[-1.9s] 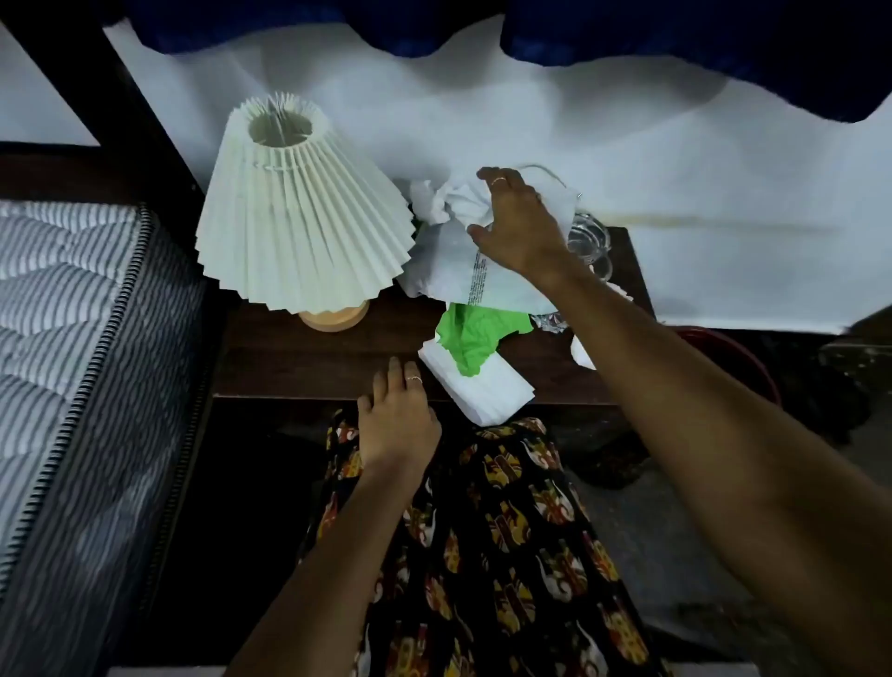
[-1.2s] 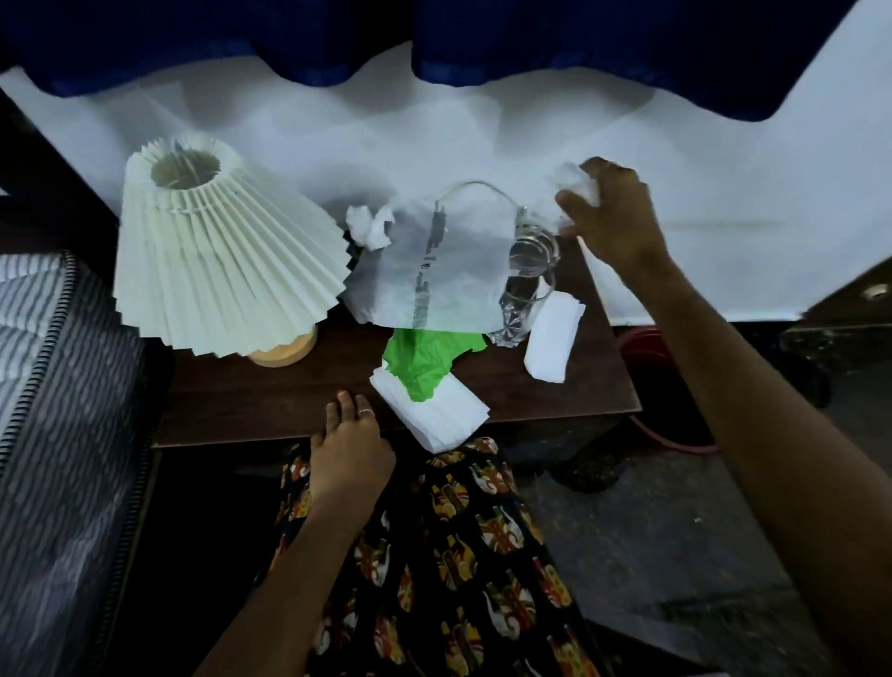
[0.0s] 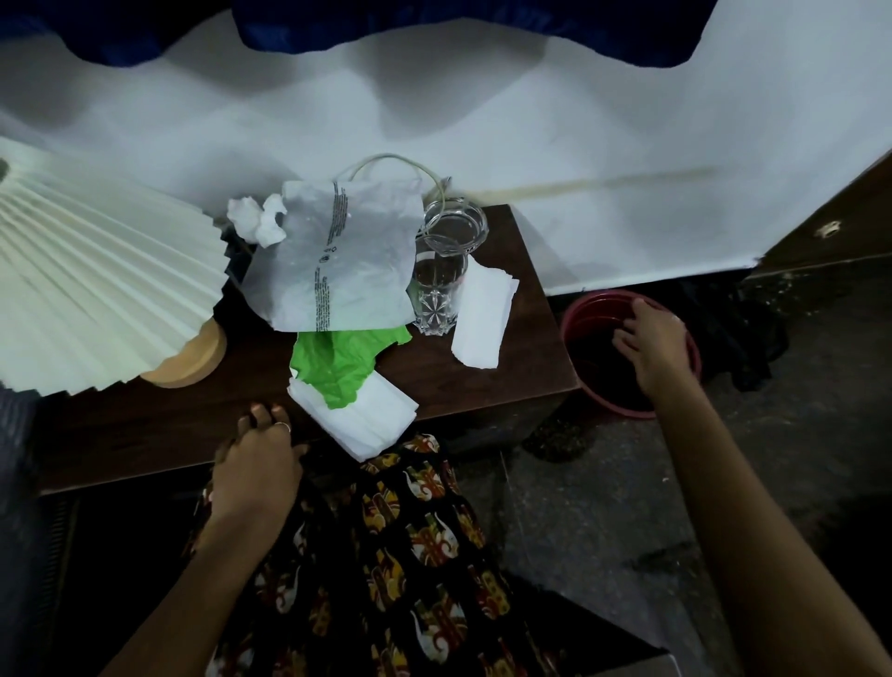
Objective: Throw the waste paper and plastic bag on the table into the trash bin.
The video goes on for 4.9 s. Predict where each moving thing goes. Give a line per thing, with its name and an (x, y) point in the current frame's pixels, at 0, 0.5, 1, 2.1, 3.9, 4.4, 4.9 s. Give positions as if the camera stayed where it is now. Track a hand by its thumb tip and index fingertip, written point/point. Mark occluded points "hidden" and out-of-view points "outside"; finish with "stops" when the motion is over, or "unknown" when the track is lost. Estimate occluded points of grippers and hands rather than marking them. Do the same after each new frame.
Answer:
crumpled white paper: (256, 219) (256, 219) (250, 220) (618, 344) hidden hidden hidden
translucent white plastic bag: (336, 255) (336, 255) (336, 255) (336, 255) hidden hidden (597, 381)
right hand: (632, 303)/(629, 310) (398, 252)/(418, 213) (244, 242)/(240, 188) (629, 348)/(627, 355) unknown

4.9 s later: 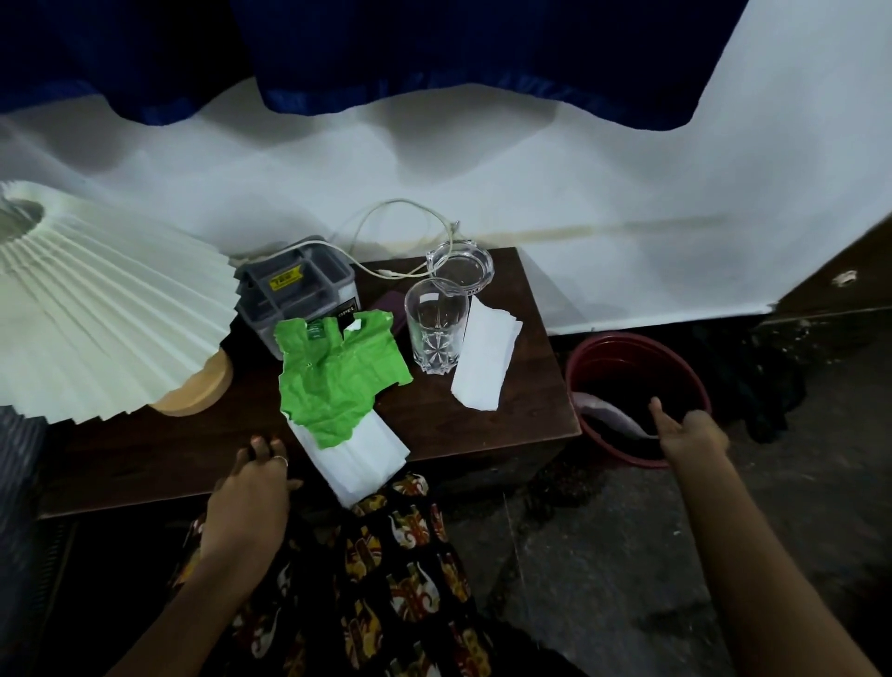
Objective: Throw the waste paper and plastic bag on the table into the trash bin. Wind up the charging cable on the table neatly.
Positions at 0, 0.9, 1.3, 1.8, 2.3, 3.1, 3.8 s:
green and white paper wrapper: (336, 371) (359, 351) (314, 340) (626, 307) (634, 373) (605, 410) (605, 410)
left hand: (297, 473)/(278, 436) (275, 470)/(274, 431) (281, 474)/(269, 430) (291, 474)/(276, 436) (295, 470)/(279, 432) (293, 471)/(277, 432) (286, 472)/(272, 430)
right hand: (687, 418)/(696, 426) (260, 403)/(272, 371) (292, 377)/(284, 321) (662, 338)/(680, 287) (658, 383)/(657, 352) (601, 304)/(615, 282) (341, 238)/(341, 218)

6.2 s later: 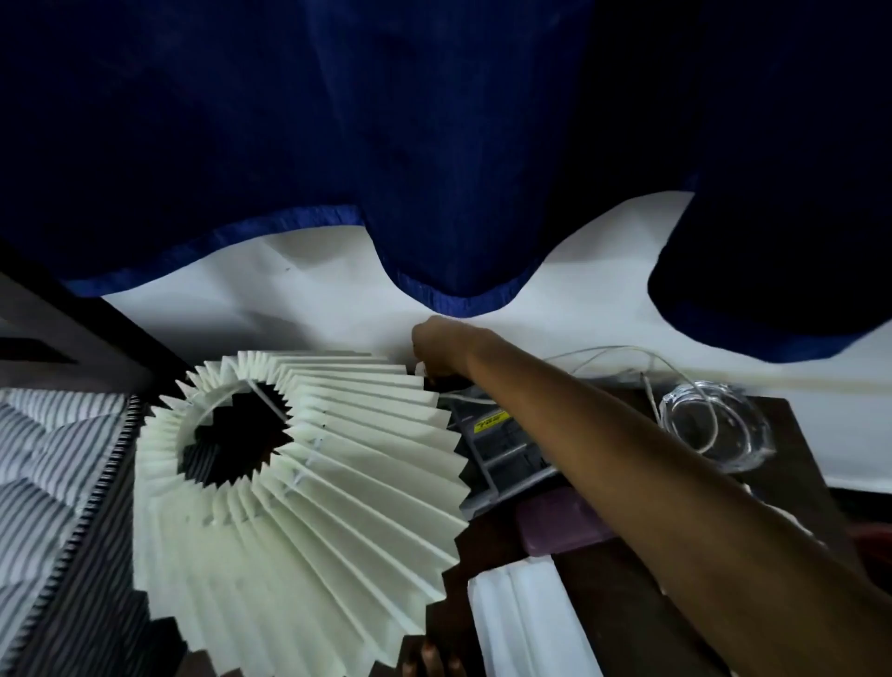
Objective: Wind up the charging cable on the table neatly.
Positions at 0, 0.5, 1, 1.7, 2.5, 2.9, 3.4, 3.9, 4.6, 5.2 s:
small white paper scrap: hidden hidden outside (864, 628) stops
white charging cable: (634, 366) (634, 366) (634, 366) (634, 366) (637, 439) (629, 427) (650, 303) (685, 340) hidden hidden

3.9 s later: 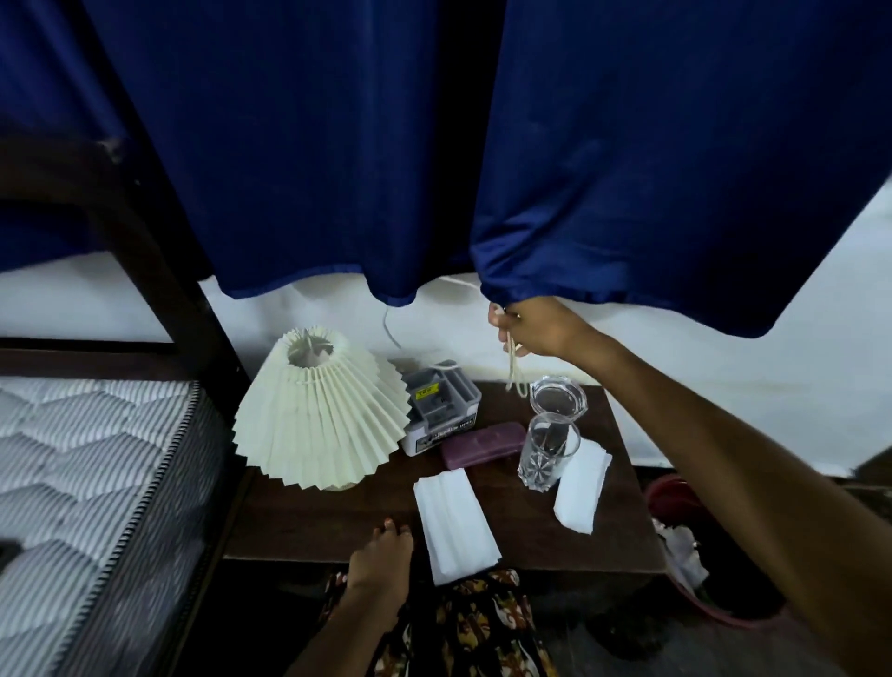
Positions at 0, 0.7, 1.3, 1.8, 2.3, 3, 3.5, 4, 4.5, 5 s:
white charging cable: (505, 328) (570, 532) outside outside outside outside (557, 639) outside (519, 621) outside
left hand: (391, 559)/(404, 523) (569, 666)/(619, 656) outside outside (543, 610)/(602, 673) (509, 626)/(531, 616) (530, 656)/outside outside (570, 633)/(597, 587) outside
right hand: (502, 319)/(496, 332) (579, 428)/(575, 429) (780, 675)/outside (670, 646)/(631, 635) (548, 623)/outside outside (572, 667)/(549, 642) outside/(593, 667) outside outside

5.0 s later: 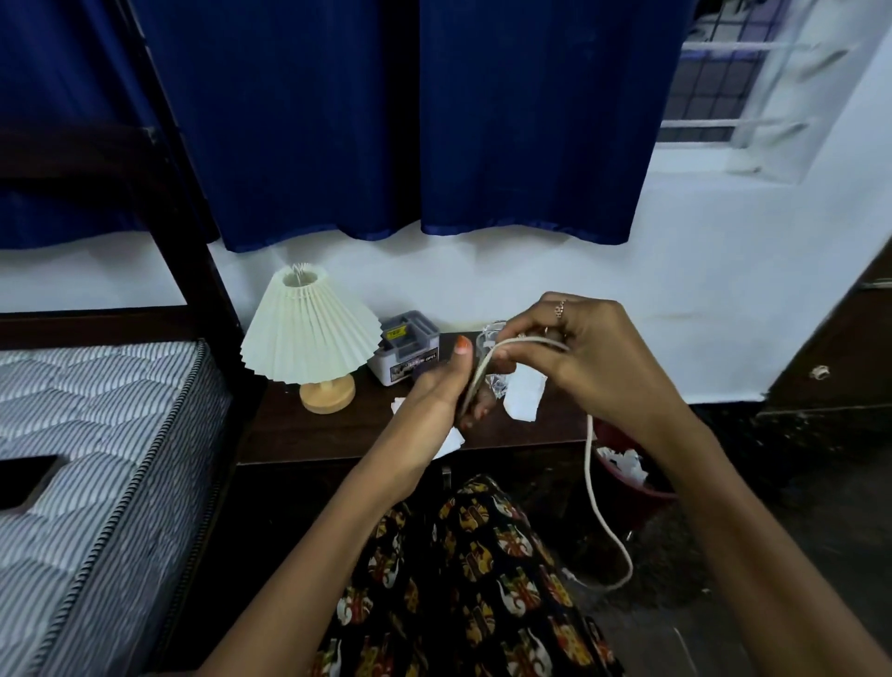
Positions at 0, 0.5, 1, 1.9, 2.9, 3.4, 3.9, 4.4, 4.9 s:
white charging cable: (488, 360) (494, 369) (447, 342) (483, 366) (468, 345) (462, 362) (466, 382) (464, 400) (453, 427)
left hand: (468, 334)/(516, 382) (483, 328)/(536, 342) (460, 316)/(474, 302) (466, 328)/(520, 355) (457, 317)/(497, 361) (424, 316)/(459, 337) (439, 343)/(456, 371) (447, 362)/(461, 390) (429, 391)/(445, 418)
right hand: (496, 349)/(496, 344) (518, 370)/(493, 375) (480, 467)/(450, 435) (509, 347)/(489, 357) (477, 317)/(496, 320) (468, 353)/(450, 342) (482, 378)/(462, 370) (464, 401)/(458, 389) (455, 432)/(439, 416)

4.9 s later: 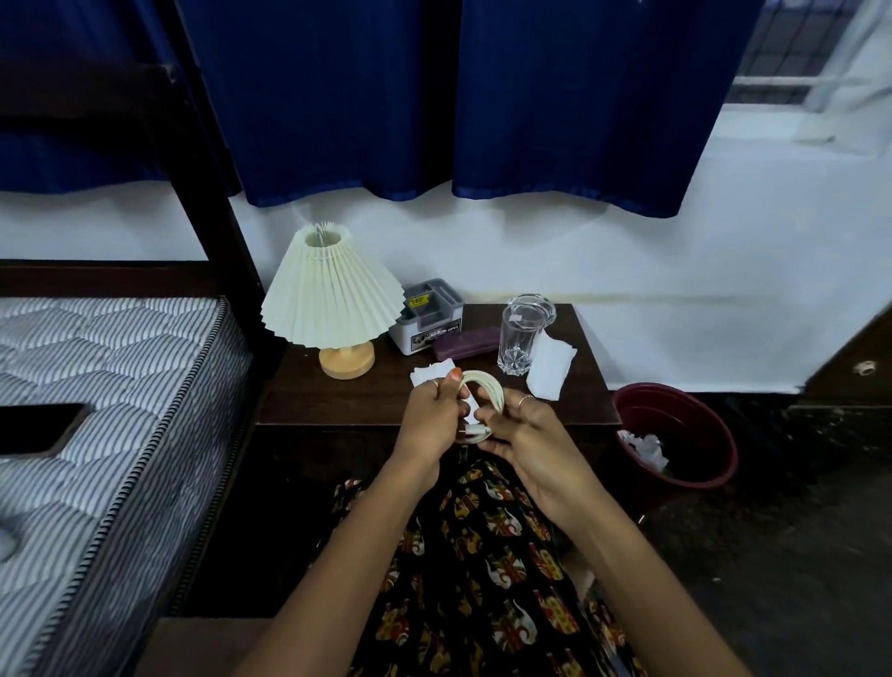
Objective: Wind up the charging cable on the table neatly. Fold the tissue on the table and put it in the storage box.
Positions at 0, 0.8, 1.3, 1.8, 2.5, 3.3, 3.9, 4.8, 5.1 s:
white charging cable: (478, 405) (427, 417) (380, 404) (375, 398) stops
grey-lidded storage box: (426, 315) (426, 315) (426, 315) (426, 315) (428, 309) (444, 297) (445, 291) (441, 283) (441, 283)
left hand: (454, 365)/(470, 395) (402, 404)/(419, 407) (377, 407)/(374, 397) (367, 401)/(360, 387) (397, 398)/(355, 386) (406, 405)/(358, 386) (405, 406)/(358, 387) (441, 399)/(420, 391) (438, 391)/(426, 391)
right hand: (480, 410)/(465, 393) (443, 406)/(442, 397) (400, 396)/(395, 390) (397, 387)/(390, 384) (474, 315)/(451, 300) (468, 310)/(478, 295) (468, 306)/(476, 291) (448, 405)/(470, 399) (452, 396)/(449, 390)

